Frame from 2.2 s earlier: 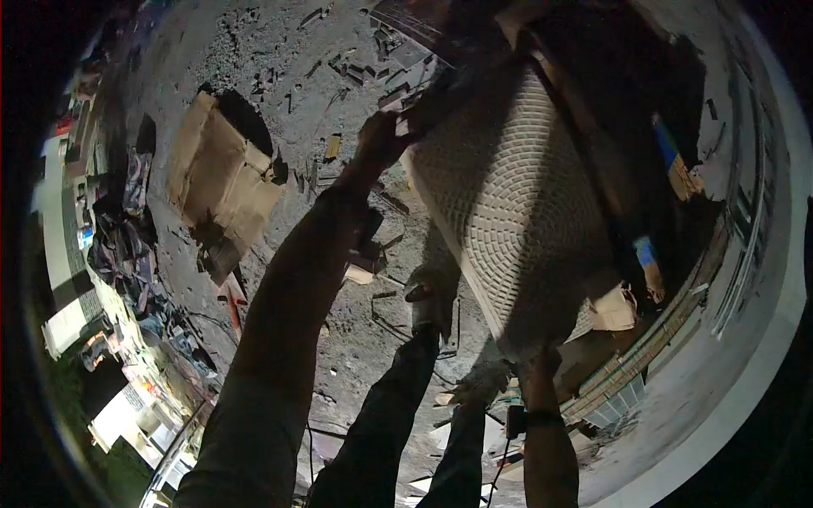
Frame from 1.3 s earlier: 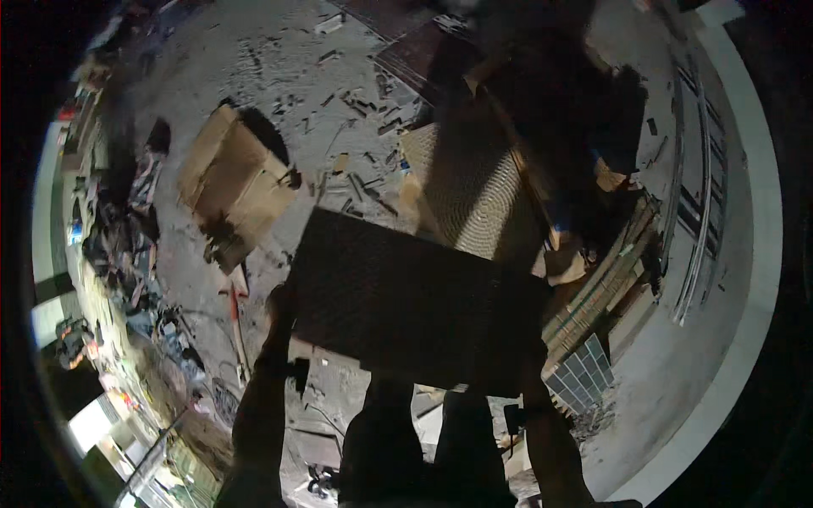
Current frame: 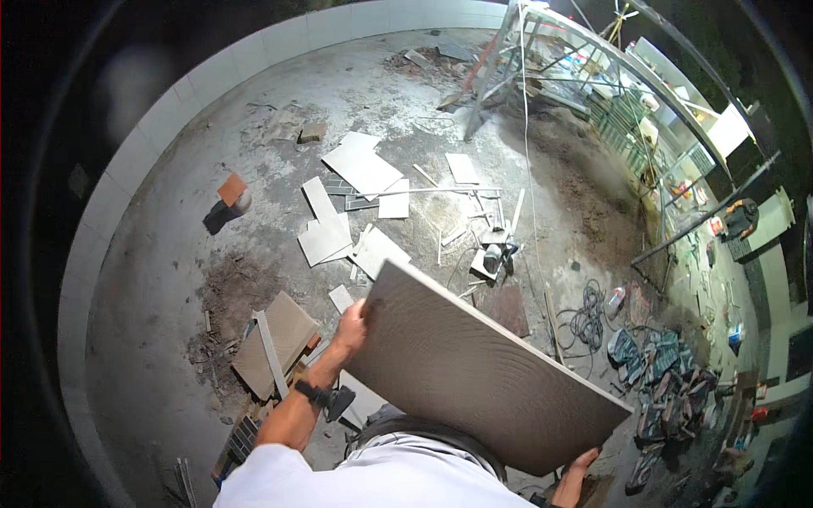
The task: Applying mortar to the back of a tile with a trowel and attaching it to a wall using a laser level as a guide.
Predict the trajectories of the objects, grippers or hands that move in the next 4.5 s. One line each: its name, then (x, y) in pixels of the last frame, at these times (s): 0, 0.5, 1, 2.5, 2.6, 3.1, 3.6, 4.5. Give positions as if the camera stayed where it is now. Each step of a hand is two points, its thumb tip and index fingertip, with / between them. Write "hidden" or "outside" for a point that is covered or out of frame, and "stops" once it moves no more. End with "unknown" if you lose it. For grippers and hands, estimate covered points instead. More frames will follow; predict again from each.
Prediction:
large rectangular tile with ribbed back: (478, 376) (445, 208) (450, 103) (395, 13) (393, 5) outside outside (498, 1)
left hand: (376, 312)/(378, 304) (324, 201)/(323, 213) (374, 83)/(369, 93) (345, 18)/(338, 23) (351, 5)/(344, 10) outside outside outside
right hand: (597, 440)/(595, 430) (569, 215)/(552, 222) (546, 126)/(541, 133) (437, 8)/(437, 14) (435, 5)/(436, 10) (440, 3)/(438, 8) (463, 3)/(461, 7) (515, 9)/(515, 14)

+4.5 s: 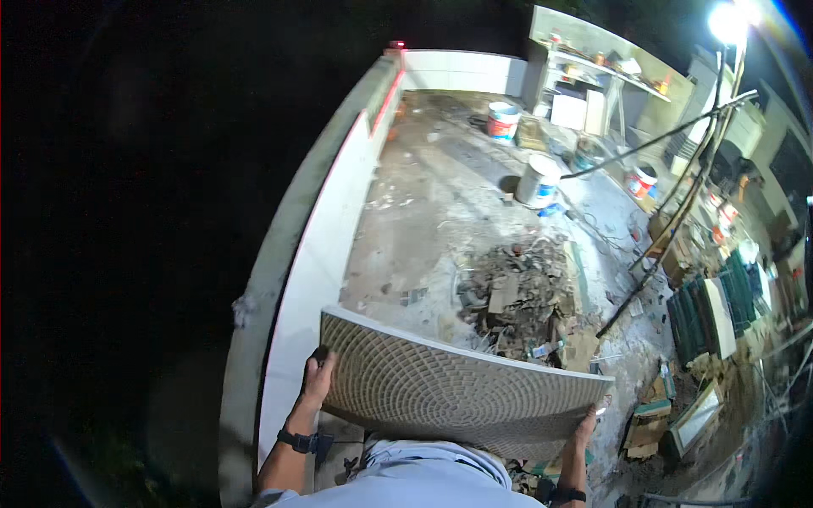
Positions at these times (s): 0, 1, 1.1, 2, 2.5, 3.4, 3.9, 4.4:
large rectangular tile with ribbed back: (457, 391) (468, 143) (476, 133) (502, 99) (518, 105) (520, 156) (512, 142) (508, 143)
left hand: (332, 354)/(328, 351) (399, 119)/(394, 126) (413, 107)/(409, 114) (472, 79)/(469, 86) (482, 83)/(479, 89) (481, 151)/(480, 163) (488, 156)/(490, 166) (507, 125)/(506, 130)
right hand: (595, 406)/(583, 399) (551, 164)/(543, 175) (555, 158)/(548, 168) (556, 120)/(555, 132) (572, 130)/(570, 141) (566, 156)/(565, 155) (522, 128)/(527, 128) (511, 165)/(513, 175)

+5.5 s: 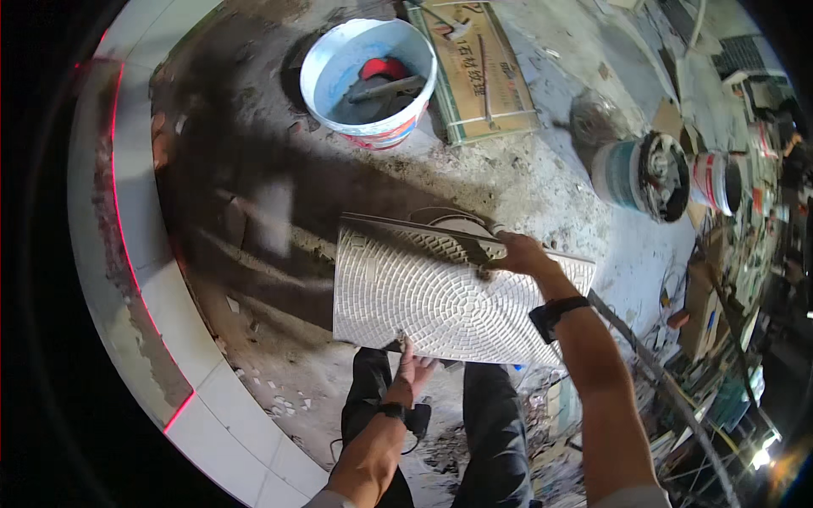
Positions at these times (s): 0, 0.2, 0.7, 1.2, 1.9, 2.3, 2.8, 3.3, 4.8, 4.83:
large rectangular tile with ribbed back: (451, 295) (451, 290) (440, 266) (465, 230) (458, 213) (476, 216) (463, 218) (470, 211) stops
mortar trowel: hidden hidden hidden hidden hidden hidden (658, 184) (674, 180) (668, 170) (668, 170)
left hand: (403, 339)/(421, 334) (426, 334)/(445, 325) (417, 317)/(438, 304) (451, 284)/(465, 268) (389, 285)/(384, 292) (343, 240)/(342, 243) (359, 237)/(341, 227) (503, 225)/(486, 165) (493, 230)/(486, 164) (492, 230)/(483, 165)
right hand: (491, 269)/(499, 237) (484, 263)/(487, 232) (474, 239)/(475, 205) (453, 184)/(443, 159) (534, 161)/(548, 130) (577, 182)/(582, 190) (630, 207)/(641, 203) (677, 198)/(675, 205) (654, 183)/(657, 186) (654, 183)/(656, 186)

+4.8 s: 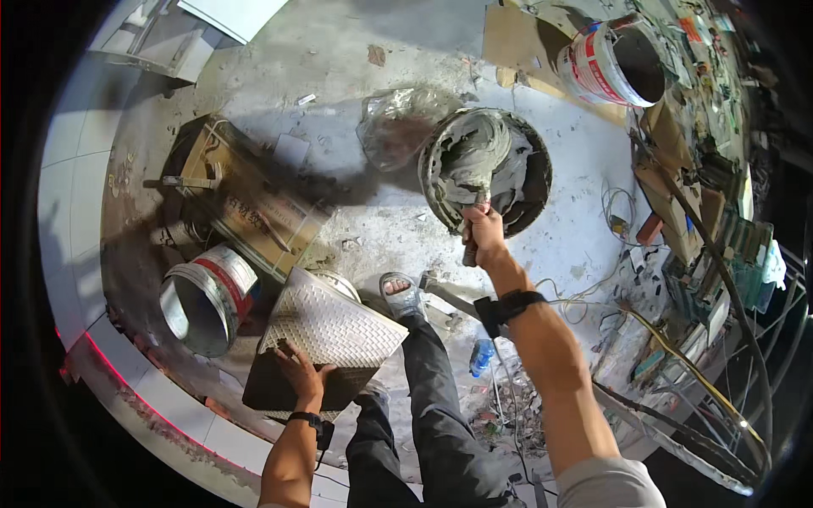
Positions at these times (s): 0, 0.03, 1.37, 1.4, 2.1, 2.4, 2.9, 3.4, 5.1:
mortar trowel: (480, 178) (480, 178) (440, 314) (453, 292) (528, 184) (495, 209) (519, 276) (324, 387) (321, 397)
left hand: (331, 366)/(287, 342) (331, 366)/(286, 343) (356, 481)/(354, 480) (358, 483)/(354, 483) (355, 470)/(361, 475) (343, 469)/(348, 473) (360, 461)/(365, 464) (383, 482)/(391, 478) (397, 490)/(404, 486)
right hand: (466, 211)/(472, 213) (465, 212)/(469, 214) (486, 362)/(487, 354) (511, 336)/(511, 327) (513, 221)/(519, 212) (510, 243)/(515, 236) (546, 337)/(551, 329) (365, 401)/(358, 392) (379, 425)/(376, 412)

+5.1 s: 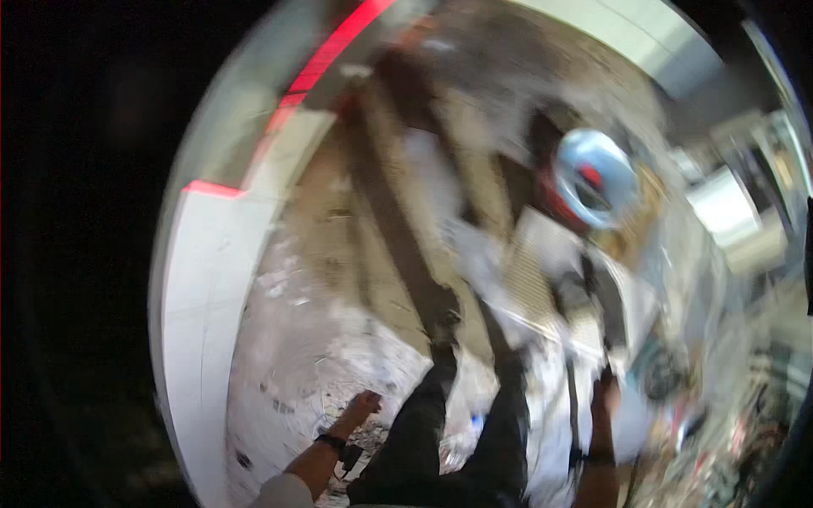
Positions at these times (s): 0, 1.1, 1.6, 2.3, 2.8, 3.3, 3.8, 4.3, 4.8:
mortar trowel: (610, 324) (594, 324) (595, 354) (631, 356) (652, 391) (666, 377) (670, 393) (626, 356) (559, 317)
left hand: (379, 396)/(380, 400) (396, 340)/(392, 342) (444, 359)/(441, 361) (500, 320)/(507, 298) (485, 320)/(480, 289) (496, 355)/(486, 348) (508, 358)/(498, 351) (499, 346)/(494, 337) (414, 354)/(411, 347)
right hand: (600, 379)/(605, 372) (579, 343)/(572, 350) (575, 382)/(579, 385) (627, 383)/(630, 383) (651, 417)/(652, 421) (666, 384)/(662, 391) (662, 414)/(659, 420) (601, 396)/(605, 395) (556, 338)/(547, 341)

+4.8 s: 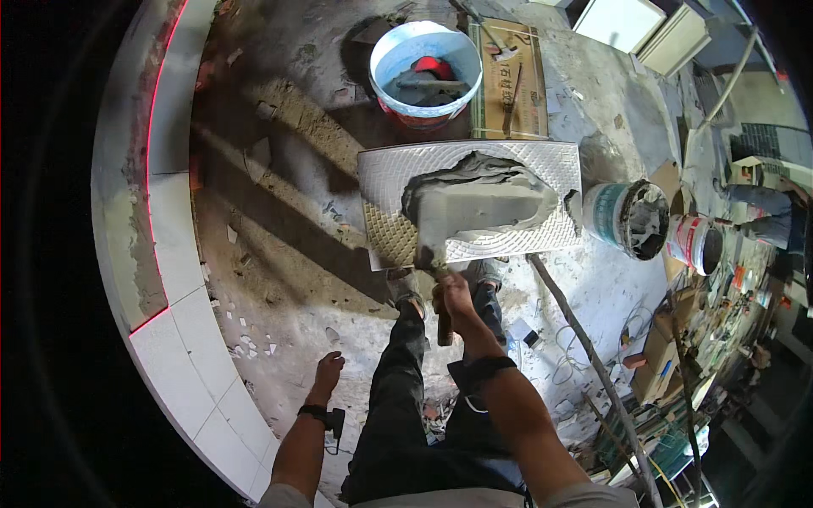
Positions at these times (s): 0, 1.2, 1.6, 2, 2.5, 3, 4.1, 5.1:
mortar trowel: (433, 249) (556, 219) (560, 217) (578, 213) (588, 151) (512, 145) (469, 196) (471, 188)
left hand: (343, 360)/(341, 353) (370, 277)/(368, 260) (375, 268)/(365, 262) (365, 274)/(344, 268) (370, 280)/(352, 272) (379, 278)/(360, 269) (359, 285)/(360, 269) (378, 282)/(381, 261)
right hand: (443, 272)/(438, 280) (533, 254)/(528, 261) (582, 242)/(586, 244) (599, 232)/(602, 233) (604, 172)/(607, 171) (544, 146)/(546, 144) (479, 212)/(479, 227) (486, 209)/(486, 225)

